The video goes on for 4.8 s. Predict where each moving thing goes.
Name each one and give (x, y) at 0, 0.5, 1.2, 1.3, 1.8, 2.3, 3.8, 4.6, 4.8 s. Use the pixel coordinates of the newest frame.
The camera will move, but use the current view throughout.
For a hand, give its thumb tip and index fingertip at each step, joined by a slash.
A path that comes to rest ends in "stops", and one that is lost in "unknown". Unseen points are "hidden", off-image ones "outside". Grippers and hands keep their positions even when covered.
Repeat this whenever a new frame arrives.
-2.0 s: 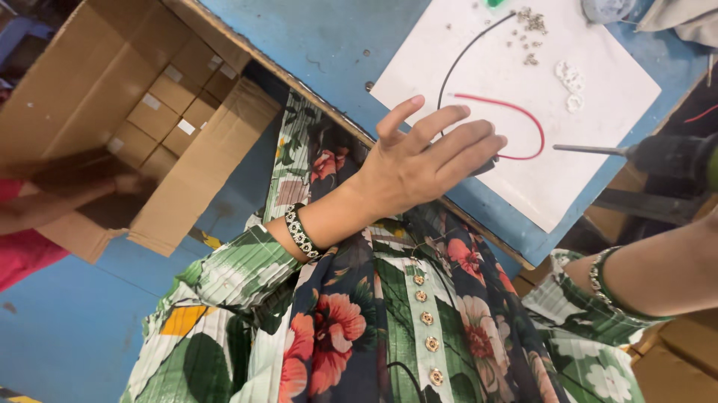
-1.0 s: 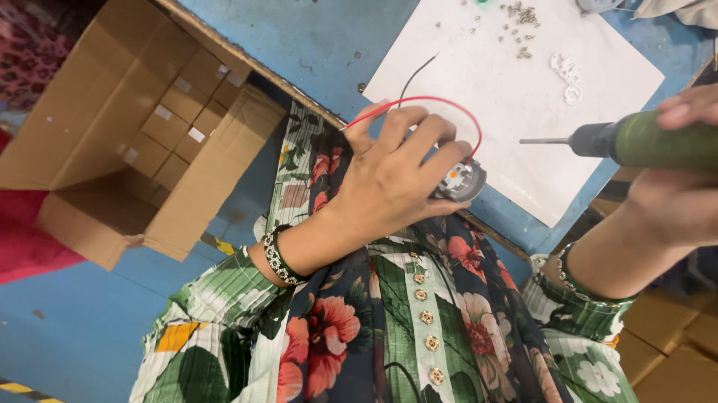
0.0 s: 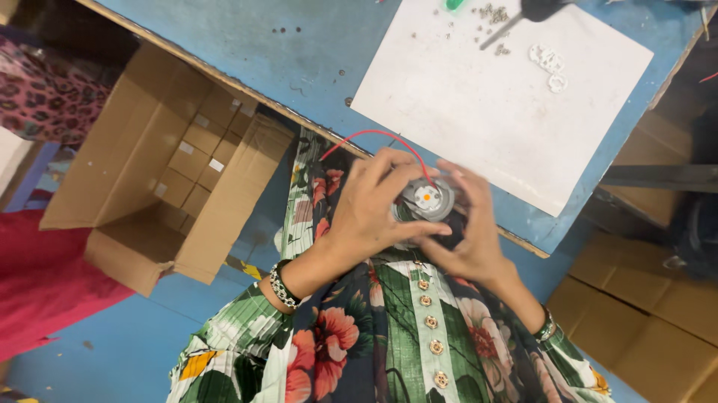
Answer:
round grey LED housing with red and black wires: (427, 198) (438, 165) (438, 160) (441, 161) (445, 163) (446, 162) (467, 143) (472, 154) (469, 154)
left hand: (444, 234)/(426, 173) (403, 178)/(399, 165) (343, 133)/(338, 118) (368, 126)/(364, 108) (386, 95)/(387, 86) (391, 91)/(391, 84) (400, 103)/(398, 96) (422, 143)/(430, 105) (428, 143)/(443, 128)
right hand: (428, 228)/(457, 176) (427, 191)/(436, 143) (430, 182)/(443, 138) (430, 182)/(445, 137) (431, 180)/(450, 140) (425, 169)/(434, 142) (456, 128)/(452, 128) (454, 141)/(457, 148) (452, 142)/(457, 148)

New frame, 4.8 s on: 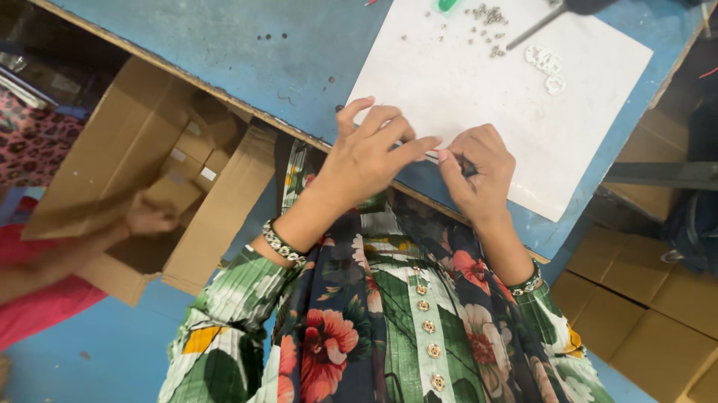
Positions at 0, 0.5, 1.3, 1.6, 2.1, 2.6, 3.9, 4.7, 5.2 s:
left hand: (418, 153)/(434, 138) (385, 151)/(378, 147) (319, 141)/(294, 121) (266, 273)/(280, 276) (310, 320)/(310, 326) (318, 312)/(317, 312) (317, 318)/(344, 312) (467, 192)/(487, 131) (459, 188)/(471, 123)
right hand: (444, 151)/(450, 157) (449, 154)/(453, 144) (471, 166)/(469, 153) (467, 159)/(466, 147) (449, 159)/(447, 144) (449, 157)/(445, 144) (455, 145)/(453, 131) (505, 164)/(515, 154) (494, 173)/(499, 164)

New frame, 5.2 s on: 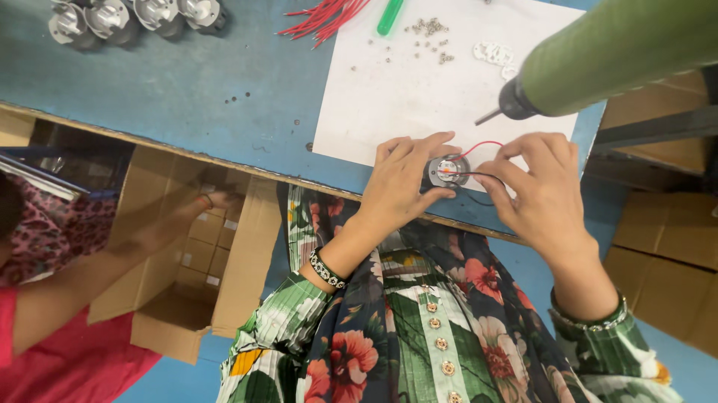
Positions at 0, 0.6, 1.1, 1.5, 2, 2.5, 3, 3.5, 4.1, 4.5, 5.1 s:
left hand: (452, 199)/(446, 135) (459, 200)/(456, 134) (459, 193)/(453, 130) (456, 192)/(454, 126) (421, 183)/(420, 171) (363, 186)/(360, 184) (372, 199)/(361, 172) (423, 211)/(420, 192) (419, 178)/(409, 169) (418, 168)/(411, 164) (411, 175)/(401, 169)
right hand: (483, 178)/(485, 169) (475, 171)/(474, 161) (473, 165)/(470, 156) (455, 168)/(454, 161) (450, 223)/(491, 117) (438, 186)/(472, 126) (451, 187)/(448, 154) (467, 176)/(449, 159) (448, 160)/(459, 152) (448, 200)/(460, 168) (447, 192)/(448, 166)

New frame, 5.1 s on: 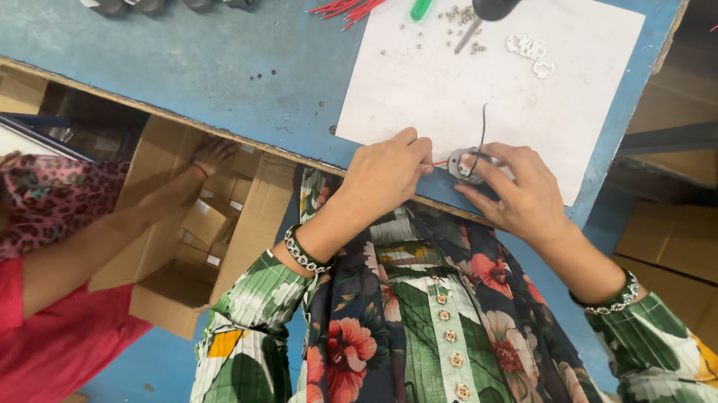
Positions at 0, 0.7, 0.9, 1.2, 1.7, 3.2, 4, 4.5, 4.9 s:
left hand: (429, 165)/(419, 159) (419, 156)/(411, 157) (416, 154)/(409, 154) (423, 149)/(414, 145) (421, 154)/(412, 148) (443, 114)/(438, 102) (447, 152)/(445, 144) stops

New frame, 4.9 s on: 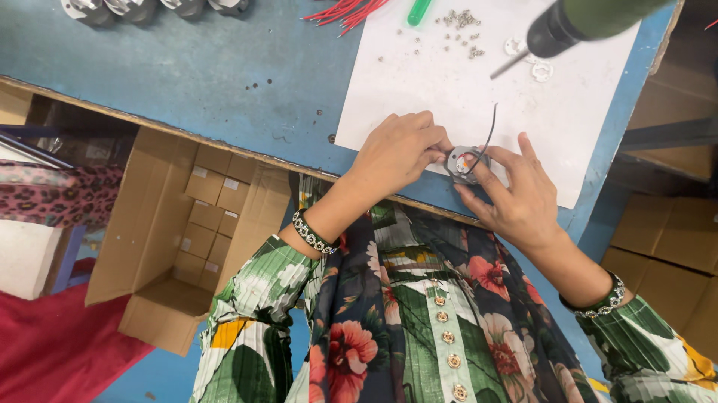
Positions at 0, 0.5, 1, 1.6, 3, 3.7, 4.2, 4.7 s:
right hand: (461, 184)/(470, 158) (461, 185)/(470, 158) (460, 181)/(469, 156) (482, 125)/(474, 105) (475, 159)/(475, 158) (478, 154)/(484, 151) (481, 162)/(494, 144) (488, 166)/(498, 144)

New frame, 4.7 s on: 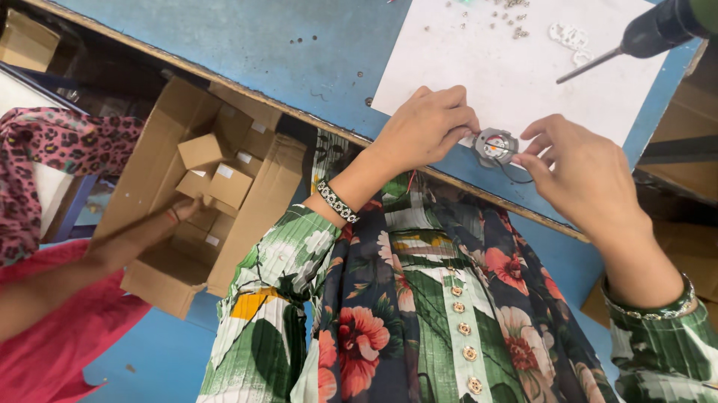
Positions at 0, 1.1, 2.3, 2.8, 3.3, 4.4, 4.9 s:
round grey LED housing with red and black wires: (495, 148) (490, 155) (499, 153) (495, 163) (493, 162) (492, 161) (494, 153)
left hand: (468, 134)/(471, 133) (468, 142)/(467, 139) (469, 158)/(468, 150) (483, 183)/(495, 145) (484, 184)/(487, 145) (485, 182)/(486, 144) (455, 176)/(454, 145)
right hand: (517, 157)/(530, 135) (518, 157)/(514, 162) (513, 145)/(526, 148) (513, 165)/(518, 154) (508, 162)/(506, 155) (508, 160)/(512, 159) (497, 199)/(535, 112)

